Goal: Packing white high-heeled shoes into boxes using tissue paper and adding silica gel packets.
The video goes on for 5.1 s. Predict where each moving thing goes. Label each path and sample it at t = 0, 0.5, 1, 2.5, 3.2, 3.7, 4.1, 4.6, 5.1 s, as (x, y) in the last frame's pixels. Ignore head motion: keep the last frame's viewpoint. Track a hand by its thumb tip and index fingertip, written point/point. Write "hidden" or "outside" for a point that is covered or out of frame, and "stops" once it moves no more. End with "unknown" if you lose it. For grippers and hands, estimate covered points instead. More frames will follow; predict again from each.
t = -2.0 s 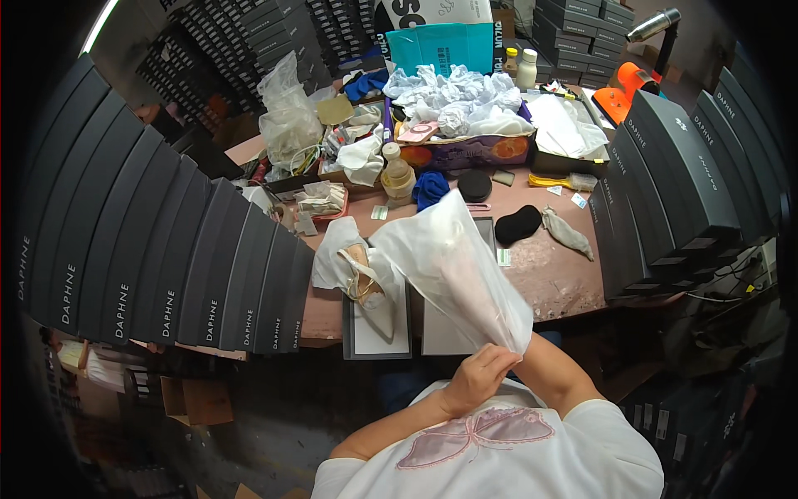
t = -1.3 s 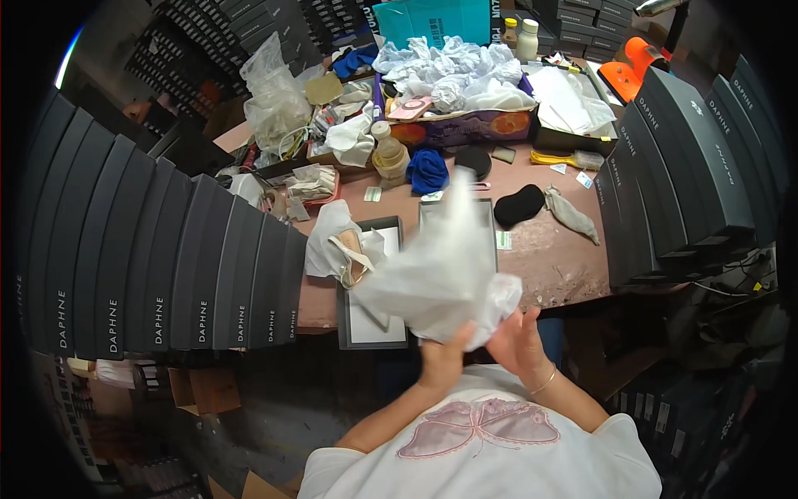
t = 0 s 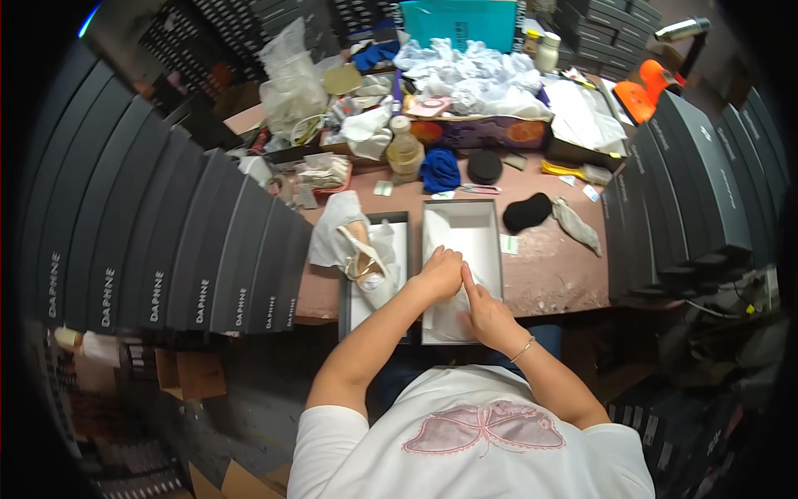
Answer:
white tissue shoe bag: (440, 256) (438, 272) (450, 330) stops
white high-heeled shoe: (368, 264) (361, 254) hidden (516, 328) (484, 305) (491, 259) (484, 253) hidden hidden
white tissue shoe bag: (335, 228) (335, 228) (335, 228) (446, 232) (428, 232) (490, 258) (495, 279) (407, 300) (475, 250)
left hand: (456, 278)/(461, 269) (392, 274)/(350, 252) (418, 388)/(447, 360) (419, 296)/(420, 278) (433, 273)/(439, 259) (535, 339)/(553, 322) (472, 342)/(442, 300) (362, 332)/(354, 279) (476, 277)/(458, 259)
right hand: (457, 317)/(470, 272) (461, 314)/(463, 279) (470, 378)/(422, 321) (537, 357)/(522, 305) (499, 286)/(475, 296) (476, 267)/(460, 261) (466, 261)/(464, 244) (492, 329)/(476, 299) (478, 302)/(497, 267)

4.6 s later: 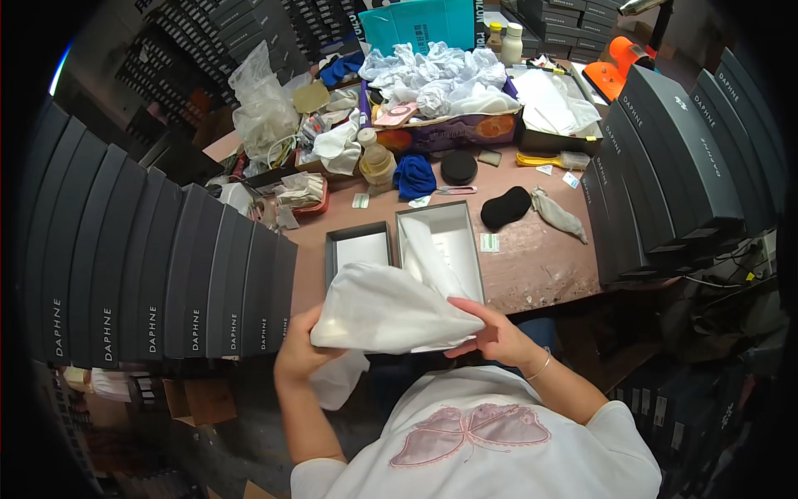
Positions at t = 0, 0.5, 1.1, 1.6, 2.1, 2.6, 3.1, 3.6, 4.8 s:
white tissue shoe bag: (387, 312) (456, 253) (462, 262) hidden hidden hidden hidden hidden hidden
gray shoebox base: (441, 259) (441, 259) (441, 259) (450, 290) (454, 294) (701, 150) hidden hidden hidden
gray Daphne shoebox lid: (359, 256) (359, 256) (374, 258) (437, 280) (436, 282) (701, 116) hidden hidden (715, 126)
left hand: (346, 347)/(334, 296) (458, 281)/(440, 264) (366, 329)/(376, 313) (401, 309)/(401, 298) (398, 312)/(409, 307) (525, 341)/(531, 279) (399, 330)/(389, 305) (436, 339)/(431, 310) (383, 288)/(388, 281)
right hand: (474, 332)/(457, 303) (464, 305)/(480, 267) (477, 293)/(489, 251) (469, 302)/(477, 280) (466, 302)/(472, 287) (766, 161)/(757, 132) unknown

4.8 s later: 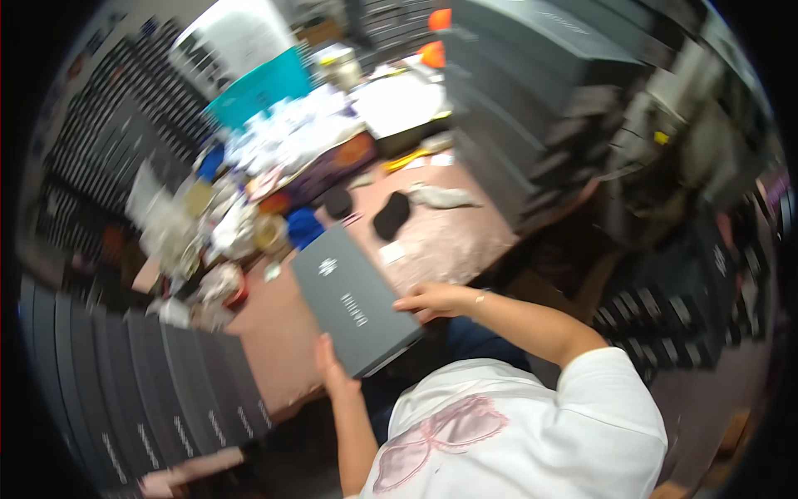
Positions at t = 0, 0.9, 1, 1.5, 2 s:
gray shoebox base: (370, 322) (283, 289) (272, 294) stops
gray Daphne shoebox lid: (353, 298) (266, 362) stops
shoe wrapped in white tissue: hidden (358, 279) (350, 269) (368, 284) (365, 344)
left hand: (319, 340)/(322, 332) (312, 328)/(289, 308) (363, 307)/(347, 286) (360, 322)/(355, 307) (335, 350)/(349, 324)
right hand: (394, 304)/(400, 314) (373, 290)/(355, 269) (368, 282)/(353, 267) (378, 260)/(365, 251) (356, 319)/(357, 319)

